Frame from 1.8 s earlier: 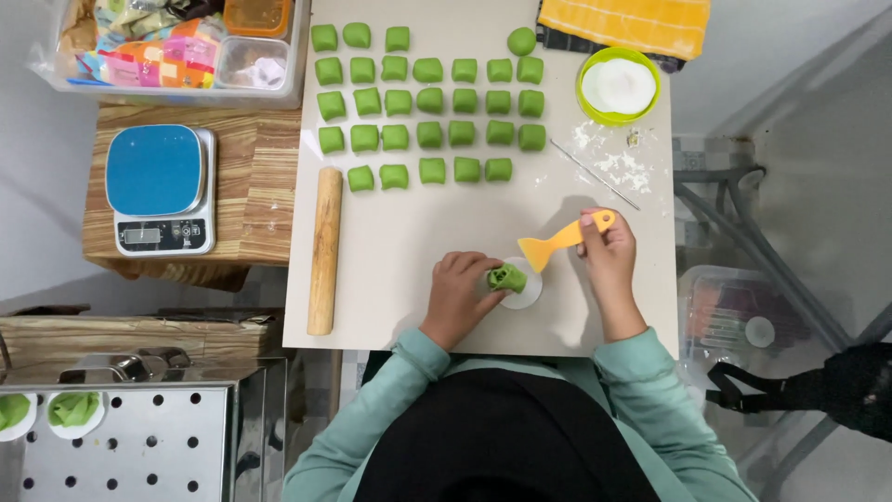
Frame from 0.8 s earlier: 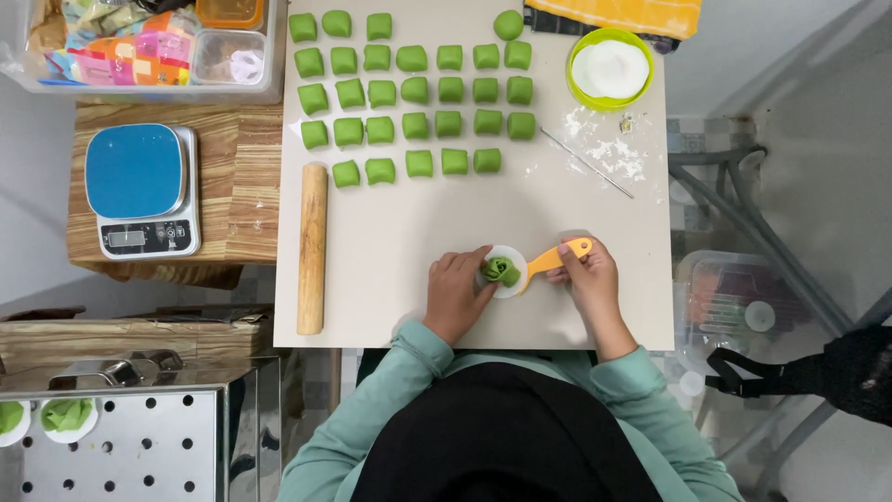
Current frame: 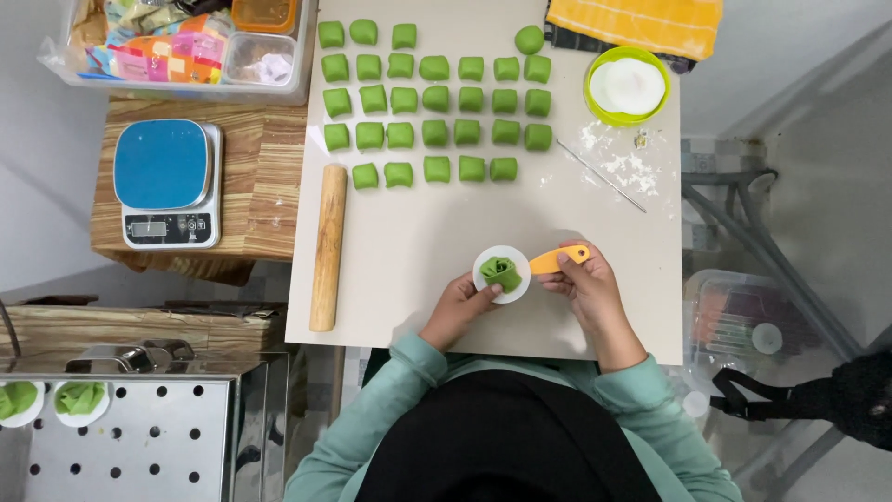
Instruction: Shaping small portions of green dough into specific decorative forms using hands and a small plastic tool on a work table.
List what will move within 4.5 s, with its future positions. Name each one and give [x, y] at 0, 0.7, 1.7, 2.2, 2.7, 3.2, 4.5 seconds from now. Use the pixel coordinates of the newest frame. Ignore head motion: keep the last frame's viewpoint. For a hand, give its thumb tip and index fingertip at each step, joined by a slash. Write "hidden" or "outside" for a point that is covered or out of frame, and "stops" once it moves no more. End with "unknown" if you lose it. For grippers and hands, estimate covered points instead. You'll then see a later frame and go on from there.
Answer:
green dough rose: [500, 273] [248, 321] [164, 410] [168, 406] [158, 405] [160, 394] [133, 402]
round white paper liner: [502, 275] [248, 322] [166, 413] [170, 409] [161, 406] [161, 395] [135, 406]
orange plastic scraper: [553, 261] [527, 258] [525, 255] [524, 256] [525, 256] [528, 253] [611, 224]
left hand: [502, 287]/[507, 269] [254, 341]/[244, 314] [167, 425]/[171, 419] [170, 421]/[141, 425] [159, 422]/[157, 427] [153, 416]/[154, 412] [272, 331]/[273, 335]
right hand: [562, 257]/[564, 248] [546, 245]/[549, 237] [541, 242]/[545, 234] [540, 243]/[545, 234] [539, 242]/[544, 234] [537, 243]/[542, 232] [628, 230]/[640, 222]

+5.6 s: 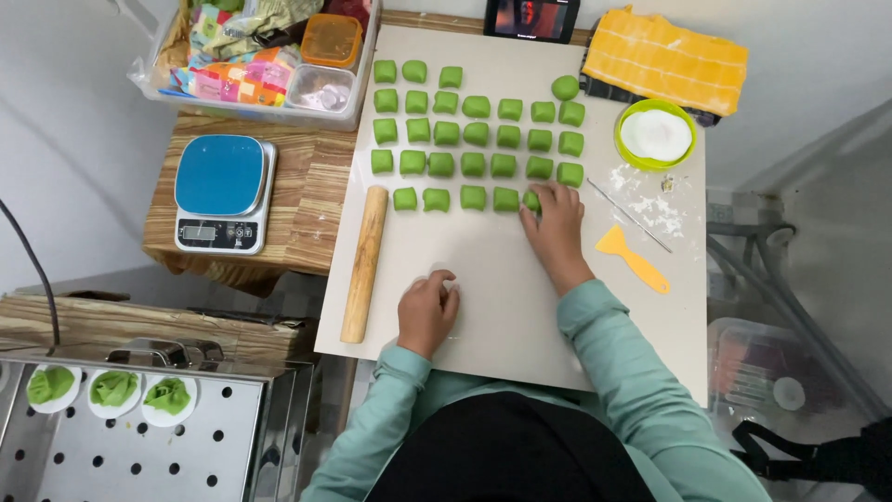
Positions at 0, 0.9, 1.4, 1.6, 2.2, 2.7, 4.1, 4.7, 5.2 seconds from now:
green dough piece: [534, 201] [522, 270] [509, 285] [505, 284] [507, 287] [507, 291] [500, 288] [492, 279] [505, 295]
left hand: [452, 289]/[452, 280] [519, 290]/[513, 260] [510, 298]/[509, 273] [510, 295]/[505, 270] [511, 300]/[504, 274] [516, 304]/[510, 278] [500, 295]/[496, 270] [503, 291]/[495, 271] [510, 301]/[510, 293]
right hand: [523, 206]/[531, 190] [537, 261]/[533, 252] [511, 285]/[510, 269] [510, 287]/[511, 268] [512, 292]/[510, 270] [524, 289]/[510, 273] [507, 291]/[507, 282] [502, 297]/[502, 299] [507, 295]/[502, 283]

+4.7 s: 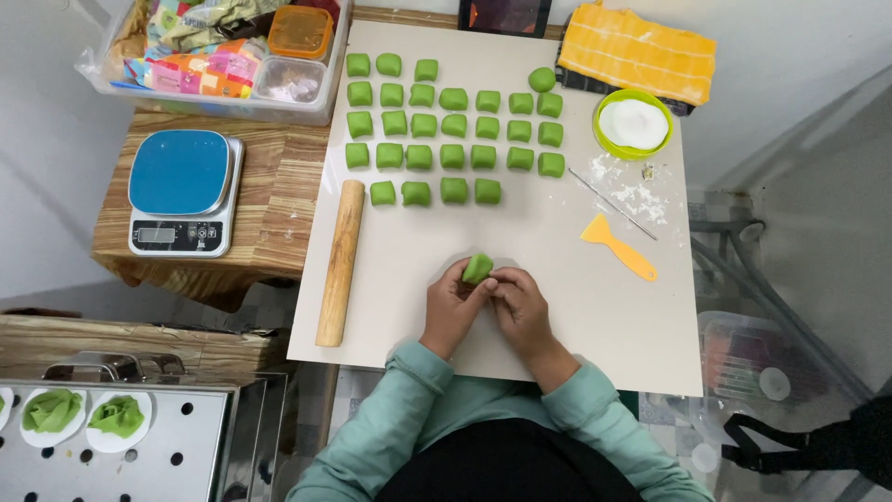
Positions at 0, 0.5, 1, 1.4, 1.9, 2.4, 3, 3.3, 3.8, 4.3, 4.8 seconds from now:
green dough piece: [478, 269] [492, 285] [489, 278] [492, 283] [489, 276] [485, 285] [464, 275] [465, 277] [473, 286] [489, 271] [491, 273]
left hand: [490, 280]/[480, 260] [497, 291]/[498, 283] [481, 274]/[476, 268] [483, 275]/[485, 269] [496, 288]/[487, 269] [500, 293]/[488, 267] [468, 269]/[468, 266] [468, 269]/[467, 268] [489, 285]/[468, 256] [492, 279]/[485, 276] [491, 278]/[483, 271]
right hand: [490, 287]/[489, 289] [495, 283]/[489, 272] [491, 280]/[492, 273] [492, 280]/[493, 274] [504, 272]/[500, 264] [499, 279]/[495, 270] [525, 272]/[542, 246] [564, 248]/[586, 216] [481, 280]/[473, 274] [669, 265]/[664, 236] [668, 313]/[656, 280]

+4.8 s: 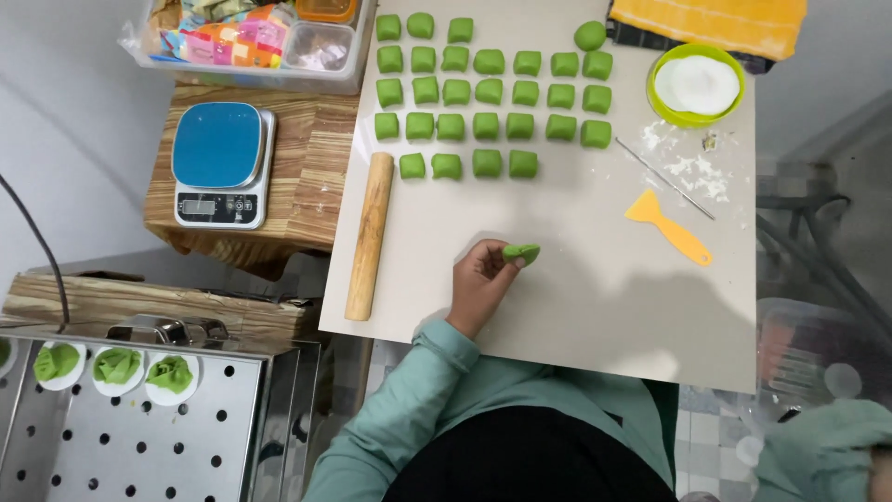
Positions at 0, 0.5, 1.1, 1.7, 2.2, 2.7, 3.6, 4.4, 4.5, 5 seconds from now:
green dough piece: [521, 254] [521, 252] [508, 248] [512, 252] [507, 250] [517, 258] [509, 246] [502, 246] [513, 241] [502, 257]
left hand: [521, 258]/[513, 251] [520, 256]/[514, 249] [503, 254]/[487, 233] [509, 254]/[510, 242] [509, 253]/[506, 243] [532, 210]/[515, 241] [499, 202]/[505, 240] [482, 200]/[505, 222] [496, 207]/[515, 219] [482, 200]/[495, 237]
right hand: [719, 305]/[707, 268] [603, 294]/[593, 253] [503, 255]/[512, 234] [512, 253]/[512, 257] [517, 251]/[519, 248] [533, 256]/[529, 250] [502, 258]/[516, 267] [502, 258]/[510, 267] [508, 254]/[515, 265] [491, 271]/[498, 263]

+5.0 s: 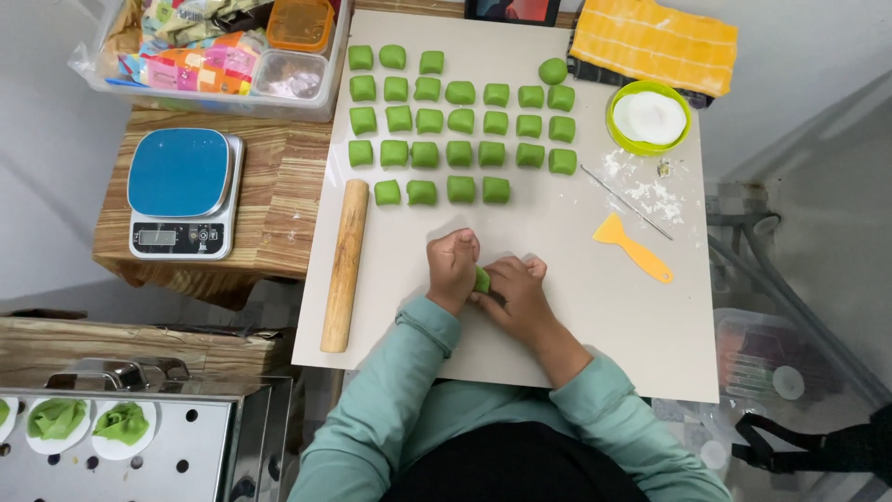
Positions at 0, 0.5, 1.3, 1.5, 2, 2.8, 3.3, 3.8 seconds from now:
green dough piece: [481, 280] [491, 275] [490, 271] [487, 268] [496, 264] [496, 279] [501, 265] [514, 250]
left hand: [461, 225]/[474, 261] [489, 228]/[486, 263] [490, 232]/[477, 264] [475, 225]/[476, 259] [463, 221]/[507, 236] [503, 236]/[481, 265] [513, 248]/[489, 267] [508, 243]/[505, 252]
right hand: [471, 294]/[477, 286] [486, 279]/[491, 280] [486, 280]/[493, 276] [481, 282]/[489, 283] [516, 261]/[506, 266] [501, 268]/[502, 278] [512, 256]/[508, 256] [528, 250]/[525, 234]

